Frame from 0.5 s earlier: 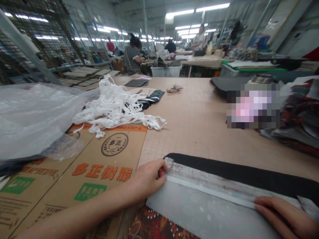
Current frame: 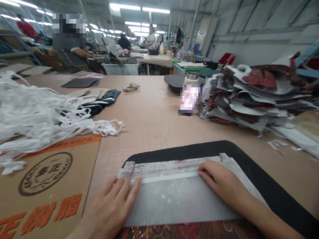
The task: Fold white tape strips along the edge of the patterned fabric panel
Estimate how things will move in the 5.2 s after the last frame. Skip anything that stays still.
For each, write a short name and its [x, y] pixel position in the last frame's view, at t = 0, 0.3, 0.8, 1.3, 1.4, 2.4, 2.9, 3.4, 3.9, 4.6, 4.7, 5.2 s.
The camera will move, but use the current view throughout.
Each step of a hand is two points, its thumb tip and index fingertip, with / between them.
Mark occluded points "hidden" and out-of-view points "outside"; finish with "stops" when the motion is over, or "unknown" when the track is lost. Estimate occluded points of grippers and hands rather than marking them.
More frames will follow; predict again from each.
patterned fabric panel with grey backing: [182, 201] [184, 201] [199, 199] [207, 199] [207, 199] [206, 193] [215, 197] [209, 198] [191, 199] [175, 201] [173, 201] [169, 198]
right hand: [203, 171]/[202, 175] [203, 170]/[202, 174] [223, 169]/[220, 170] [236, 168]/[232, 167] [237, 168]/[233, 167] [241, 174]/[241, 177] [253, 181]/[242, 174] [238, 175]/[227, 169] [243, 178]/[226, 168] [150, 190]/[139, 184] [148, 188]/[136, 184] [139, 189]/[128, 185]

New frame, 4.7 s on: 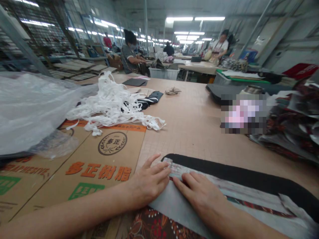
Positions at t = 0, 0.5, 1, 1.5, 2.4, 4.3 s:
patterned fabric panel with grey backing: [214, 216] [209, 210] [206, 214] [204, 210] [201, 210] [252, 233]
left hand: [166, 182]/[169, 181] [160, 177]/[163, 179] [160, 179]/[167, 177] [159, 177]/[161, 169] [162, 177]/[162, 178] unknown
right hand: [185, 190]/[174, 181] [174, 187]/[165, 178] [245, 222]/[222, 204] [176, 178]/[176, 180] [166, 170]/[166, 175] outside/[295, 220]

